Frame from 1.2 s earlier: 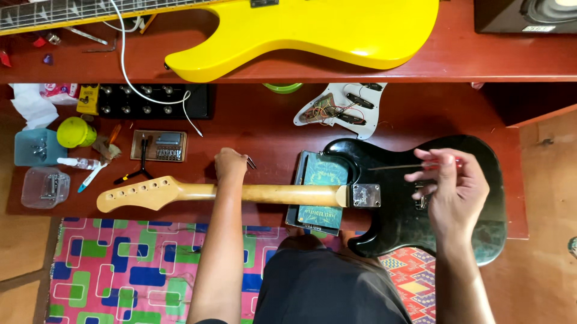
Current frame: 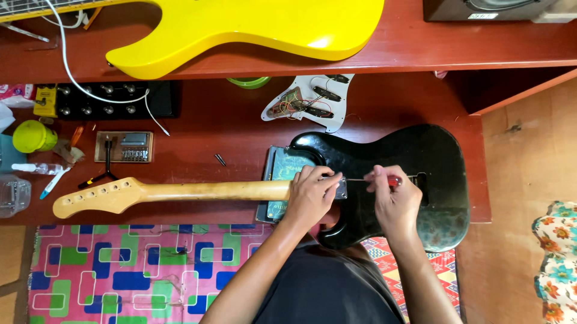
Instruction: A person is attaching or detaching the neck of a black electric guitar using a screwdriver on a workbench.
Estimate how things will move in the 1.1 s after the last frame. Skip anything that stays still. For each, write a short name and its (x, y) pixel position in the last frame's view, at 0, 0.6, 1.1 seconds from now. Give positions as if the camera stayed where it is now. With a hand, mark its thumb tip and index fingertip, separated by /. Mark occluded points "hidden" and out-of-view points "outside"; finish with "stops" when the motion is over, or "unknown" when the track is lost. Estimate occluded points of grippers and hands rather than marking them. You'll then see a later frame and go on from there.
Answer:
red-handled screwdriver: (380, 180) (366, 174) (362, 166)
left hand: (335, 187)/(345, 177) (378, 176)/(385, 168) (381, 168)/(363, 162)
right hand: (378, 165)/(370, 177) (367, 176)/(386, 161) (356, 184)/(361, 162)

